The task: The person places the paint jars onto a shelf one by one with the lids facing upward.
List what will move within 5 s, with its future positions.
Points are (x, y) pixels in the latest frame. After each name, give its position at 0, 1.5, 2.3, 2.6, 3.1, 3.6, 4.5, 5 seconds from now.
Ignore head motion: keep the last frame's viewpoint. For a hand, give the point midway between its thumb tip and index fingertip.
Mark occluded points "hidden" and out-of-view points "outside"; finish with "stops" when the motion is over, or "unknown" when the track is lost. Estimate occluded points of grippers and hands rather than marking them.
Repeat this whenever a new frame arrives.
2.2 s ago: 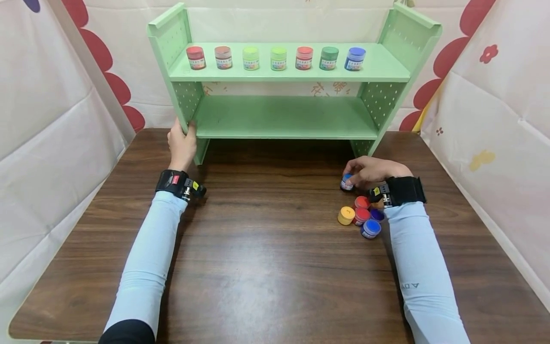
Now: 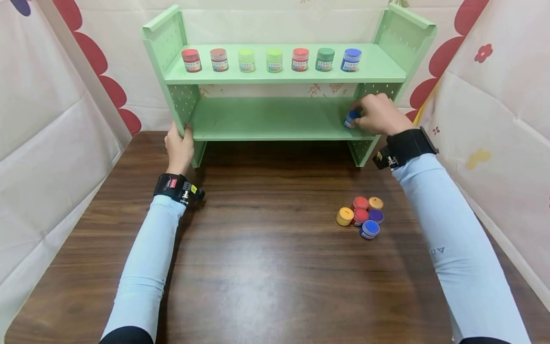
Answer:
small red paint jar: (360, 204) (360, 204) (360, 204) (360, 204) (359, 203) (355, 199) (352, 186) (352, 186)
right hand: (359, 117) (364, 110) (358, 149) (359, 179) (363, 193) (359, 191) (357, 186) (357, 187)

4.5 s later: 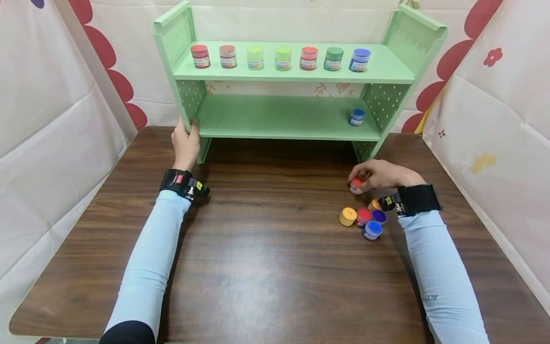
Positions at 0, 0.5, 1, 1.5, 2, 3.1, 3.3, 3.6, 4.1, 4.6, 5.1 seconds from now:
small red paint jar: (356, 186) (356, 186) (355, 186) (356, 182) (356, 177) (353, 145) (353, 142) (347, 131) (341, 119) (337, 116) (336, 116)
right hand: (361, 187) (361, 188) (361, 186) (363, 179) (364, 175) (363, 143) (360, 139) (354, 128) (346, 118) (343, 113) (342, 115)

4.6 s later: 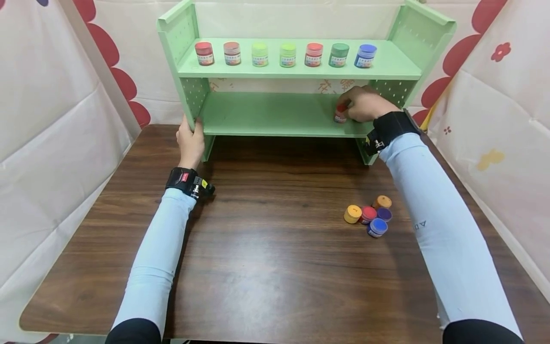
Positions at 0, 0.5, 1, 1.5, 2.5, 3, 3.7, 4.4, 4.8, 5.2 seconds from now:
small orange paint jar: (383, 203) (383, 203) (383, 203) (383, 203) (383, 203) (383, 203) (372, 194) (365, 184) (363, 181) (362, 178)
right hand: (348, 110) (347, 112) (356, 102) (362, 125) (366, 166) (386, 184) (380, 186) (372, 178) stops

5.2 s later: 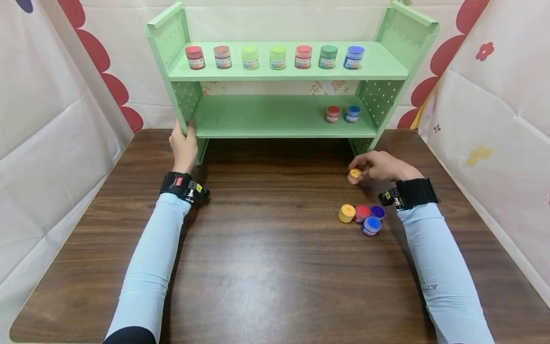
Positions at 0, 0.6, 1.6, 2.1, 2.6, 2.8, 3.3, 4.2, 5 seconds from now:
small orange paint jar: (354, 177) (354, 177) (353, 175) (352, 175) (348, 157) (338, 138) (317, 122) (308, 112) (307, 111)
right hand: (363, 175) (359, 174) (361, 169) (361, 169) (356, 150) (347, 132) (323, 118) (315, 111) (313, 110)

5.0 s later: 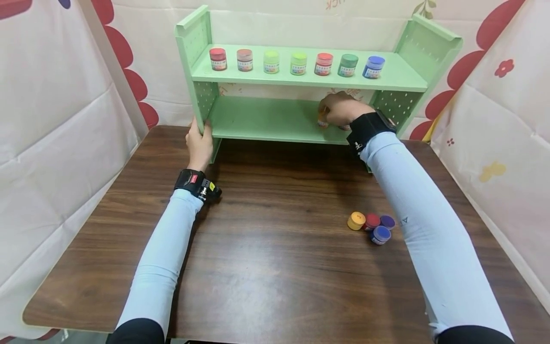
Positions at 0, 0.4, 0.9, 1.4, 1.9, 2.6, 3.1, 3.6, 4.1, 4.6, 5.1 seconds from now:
small yellow paint jar: (357, 221) (357, 221) (357, 221) (357, 221) (357, 221) (357, 220) (355, 221) (352, 212) (350, 196) (354, 194) (354, 194)
right hand: (328, 116) (329, 116) (330, 113) (349, 140) (361, 159) (363, 211) (362, 218) (361, 211) (358, 193) (365, 188) (359, 186)

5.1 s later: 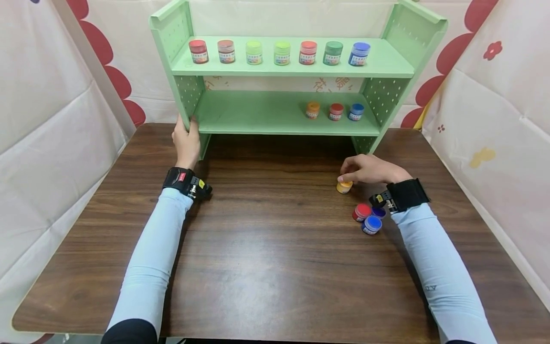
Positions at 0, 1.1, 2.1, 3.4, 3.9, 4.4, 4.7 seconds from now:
small yellow paint jar: (345, 185) (346, 185) (345, 184) (346, 181) (343, 174) (338, 163) (336, 157)
right hand: (349, 178) (351, 182) (349, 186) (351, 179) (349, 171) (347, 160) (342, 155)

